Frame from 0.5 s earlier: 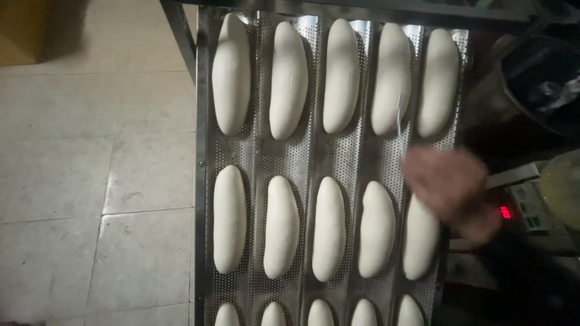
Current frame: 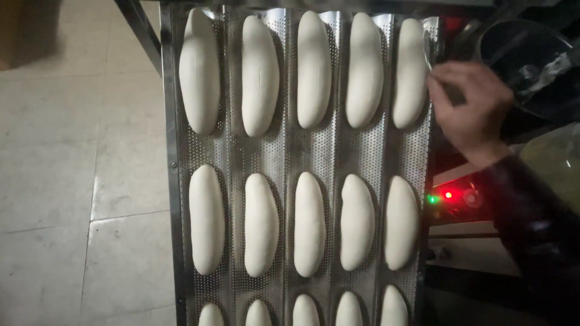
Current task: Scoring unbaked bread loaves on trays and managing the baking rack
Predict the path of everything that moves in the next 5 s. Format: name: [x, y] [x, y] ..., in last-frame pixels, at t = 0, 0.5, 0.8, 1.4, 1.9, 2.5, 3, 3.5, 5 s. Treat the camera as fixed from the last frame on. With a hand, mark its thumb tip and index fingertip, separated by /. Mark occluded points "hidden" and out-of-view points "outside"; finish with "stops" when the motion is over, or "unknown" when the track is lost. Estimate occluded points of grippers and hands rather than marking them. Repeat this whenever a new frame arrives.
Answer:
thin curved bread scoring blade: [427, 56] [319, 174] [223, 138] [284, 164] [308, 242] [333, 232] [378, 158] [424, 162] [260, 305]
perforated metal tray of dough loaves: hidden hidden [334, 171] [337, 174] [333, 172] [326, 177] [320, 181] [304, 180] [324, 136]
right hand: [432, 79]/[433, 79] [332, 193]/[336, 191] [232, 148]/[234, 151] [297, 188]/[300, 183] [323, 264]/[321, 255] [344, 251]/[352, 261] [379, 182]/[389, 187] [432, 176]/[436, 181] outside

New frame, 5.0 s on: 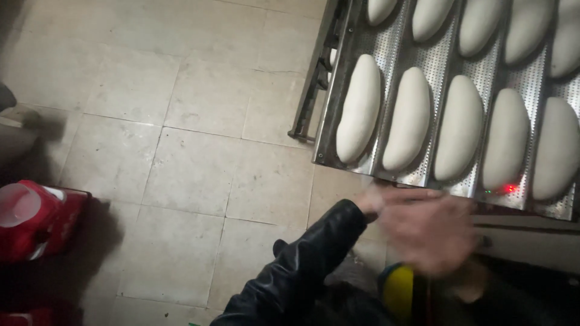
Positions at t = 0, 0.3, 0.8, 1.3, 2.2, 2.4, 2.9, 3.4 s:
thin curved bread scoring blade: [373, 192] [428, 99] [467, 156] [440, 200] [520, 213] [555, 161] [546, 264] outside
perforated metal tray of dough loaves: [467, 72] [471, 76] [463, 78] [458, 82] [435, 87] [428, 87] [427, 89] outside
left hand: [429, 193]/[437, 191] [435, 201]/[437, 178] [422, 203]/[427, 181] [413, 205]/[418, 186] [378, 197]/[385, 192] [367, 197]/[372, 191] [371, 197]/[376, 192] [427, 50]/[434, 57]
right hand: [385, 217]/[388, 215] [433, 114]/[437, 121] [476, 181]/[492, 185] [444, 223]/[447, 223] [523, 245]/[522, 249] [557, 176]/[565, 180] [555, 301]/[552, 305] outside

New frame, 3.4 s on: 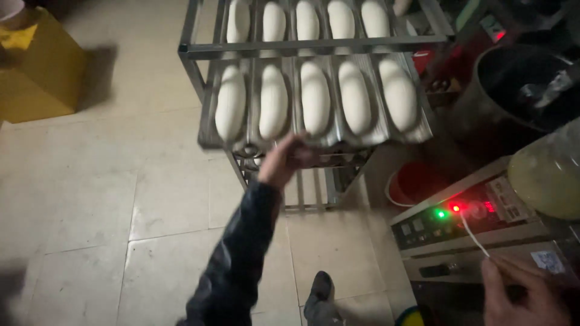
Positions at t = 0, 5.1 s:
thin curved bread scoring blade: [474, 237] [369, 190]
perforated metal tray of dough loaves: [310, 59] [339, 91]
right hand: [487, 260]/[494, 259] [378, 207]/[380, 210]

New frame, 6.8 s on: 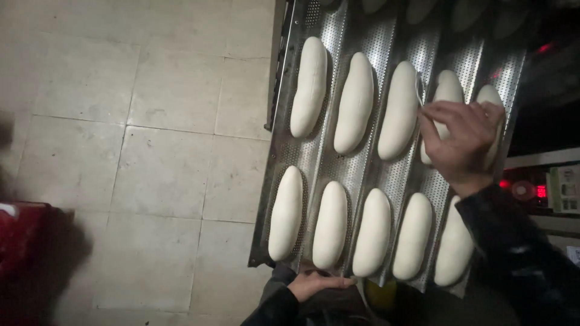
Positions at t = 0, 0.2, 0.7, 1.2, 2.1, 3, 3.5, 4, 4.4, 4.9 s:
thin curved bread scoring blade: [419, 93] [404, 136] [453, 115] [488, 133] [319, 127] [365, 144] [412, 148] [445, 197] [445, 158] [438, 190]
perforated metal tray of dough loaves: [394, 127] [389, 127] [380, 129] [365, 135] [407, 98] [409, 100] [399, 101] [394, 105] [390, 103] [385, 109]
left hand: [348, 281]/[351, 264] [346, 281]/[348, 263] [331, 280]/[332, 259] [315, 279]/[318, 273] [381, 208]/[372, 201] [375, 220]/[379, 201] [371, 223]/[374, 200] [358, 218]/[362, 217] [351, 212]/[356, 210] [344, 213]/[352, 212]
right hand: [416, 113]/[422, 115] [405, 157]/[413, 168] [453, 130]/[456, 137] [487, 152]/[490, 156] [322, 147]/[329, 153] [368, 163]/[371, 167] [417, 165]/[420, 172] [456, 220]/[458, 225] [452, 174]/[457, 178] [439, 208]/[443, 214]

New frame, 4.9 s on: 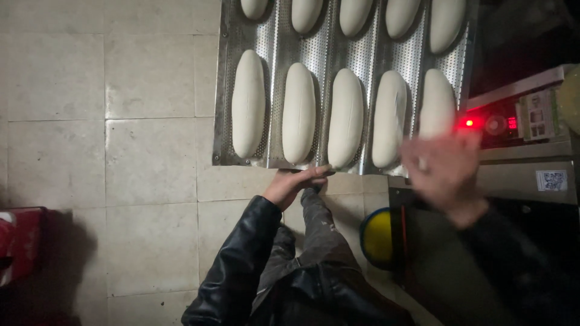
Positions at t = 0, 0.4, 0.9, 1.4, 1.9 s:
thin curved bread scoring blade: [400, 131] [449, 116] [451, 196] [482, 126] [442, 89]
perforated metal tray of dough loaves: [346, 59] [340, 63] [337, 61] outside outside
left hand: [318, 170]/[328, 169] [310, 175]/[316, 168] [308, 171]/[318, 170] [321, 3]/[326, 6] [324, 4]/[328, 15]
right hand: [403, 149]/[407, 154] [452, 135]/[457, 138] [462, 223]/[463, 231] [497, 145]/[500, 146] [457, 102]/[460, 101]

